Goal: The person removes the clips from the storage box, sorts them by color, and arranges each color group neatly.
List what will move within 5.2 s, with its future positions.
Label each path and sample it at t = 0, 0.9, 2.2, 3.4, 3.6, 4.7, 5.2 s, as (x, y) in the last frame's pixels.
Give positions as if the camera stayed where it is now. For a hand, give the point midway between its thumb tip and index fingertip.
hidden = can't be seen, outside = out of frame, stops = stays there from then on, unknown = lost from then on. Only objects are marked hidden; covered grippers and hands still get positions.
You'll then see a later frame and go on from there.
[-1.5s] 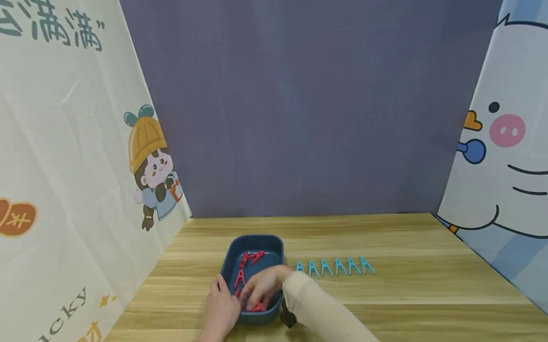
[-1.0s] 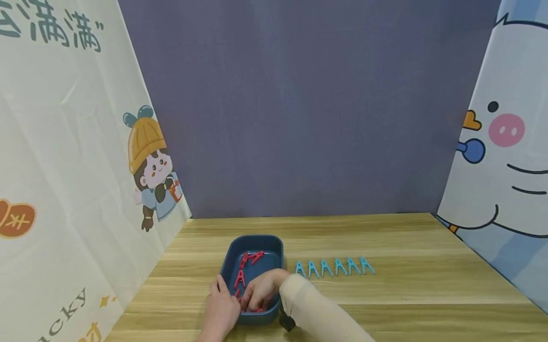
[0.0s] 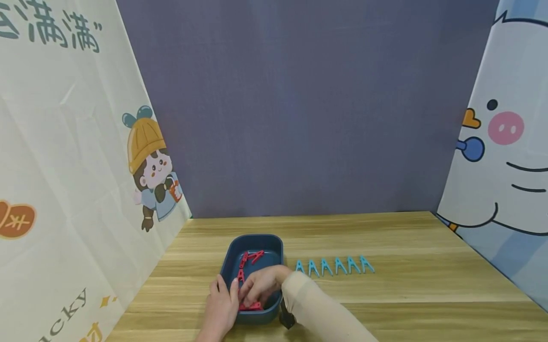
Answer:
red clothespin: (252, 306) (255, 300) (277, 260) (281, 261) (283, 262) (301, 276) (301, 288)
right hand: (242, 309) (245, 299) (273, 253) (279, 255) (282, 255) (300, 275) (301, 286)

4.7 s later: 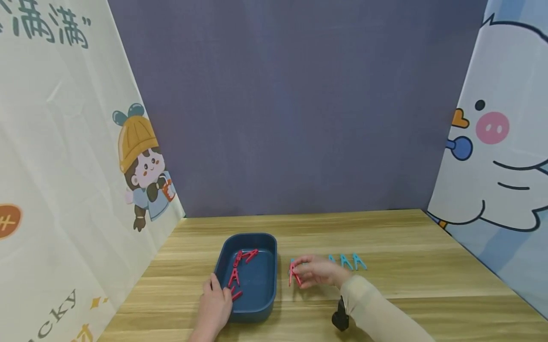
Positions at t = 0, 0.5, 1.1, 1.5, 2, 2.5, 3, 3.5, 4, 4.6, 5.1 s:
red clothespin: (295, 275) (295, 286) stops
red clothespin: (235, 295) (235, 295) (235, 295) (235, 295) (235, 295) (235, 295) (235, 295) (228, 304) (232, 306) (238, 300) (241, 287)
right hand: (294, 273) (295, 284) (298, 288) (297, 287) (280, 258) (240, 282) (234, 293) (229, 305) (232, 311) (237, 297) (237, 285)

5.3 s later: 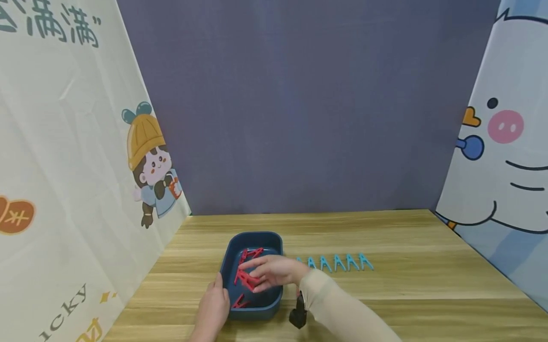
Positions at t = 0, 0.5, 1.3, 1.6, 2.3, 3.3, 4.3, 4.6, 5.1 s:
red clothespin: (247, 279) (268, 263) (301, 264) (308, 264) (316, 275) (316, 284) stops
right hand: (246, 273) (269, 257) (300, 260) (306, 259) (315, 272) (316, 282) (316, 285) stops

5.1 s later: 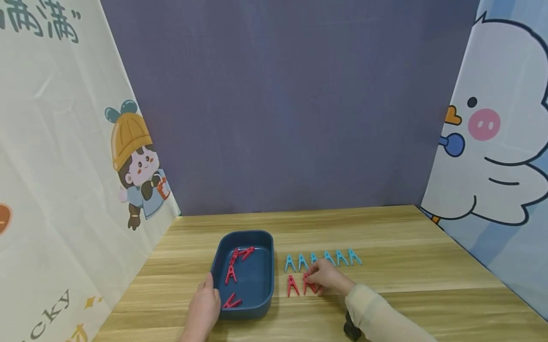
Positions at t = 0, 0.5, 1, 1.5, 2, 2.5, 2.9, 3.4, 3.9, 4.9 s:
red clothespin: (232, 302) (232, 302) (232, 302) (232, 302) (232, 302) (232, 302) (228, 305) (230, 301) (232, 297) (264, 270)
right hand: (309, 283) (307, 265) (282, 251) (255, 258) (236, 277) (228, 294) (228, 303) (229, 311) (230, 299) (264, 268)

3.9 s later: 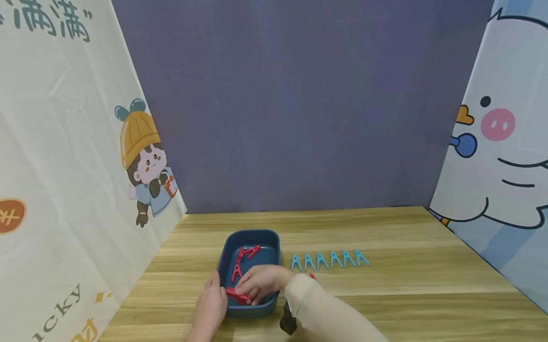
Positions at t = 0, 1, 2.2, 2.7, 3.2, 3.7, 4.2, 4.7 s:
red clothespin: (238, 295) (270, 269) (305, 260) (312, 260) (321, 265) (327, 274) (330, 281) (330, 282)
right hand: (236, 298) (270, 267) (307, 259) (315, 260) (325, 264) (330, 272) (332, 279) (333, 281)

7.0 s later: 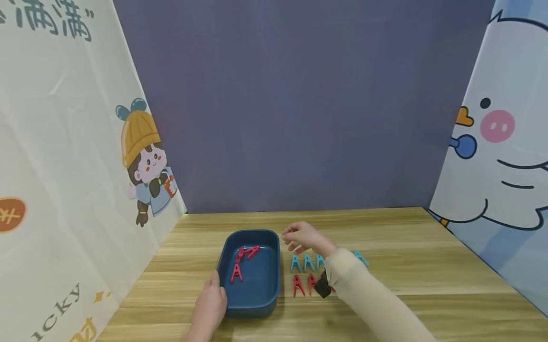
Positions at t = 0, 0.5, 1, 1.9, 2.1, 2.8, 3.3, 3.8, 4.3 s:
red clothespin: (236, 273) (236, 273) (236, 273) (236, 273) (237, 273) (230, 276) (227, 278) (231, 295) (234, 301)
right hand: (285, 239) (265, 236) (248, 244) (237, 265) (238, 267) (233, 277) (229, 280) (229, 286) (231, 297)

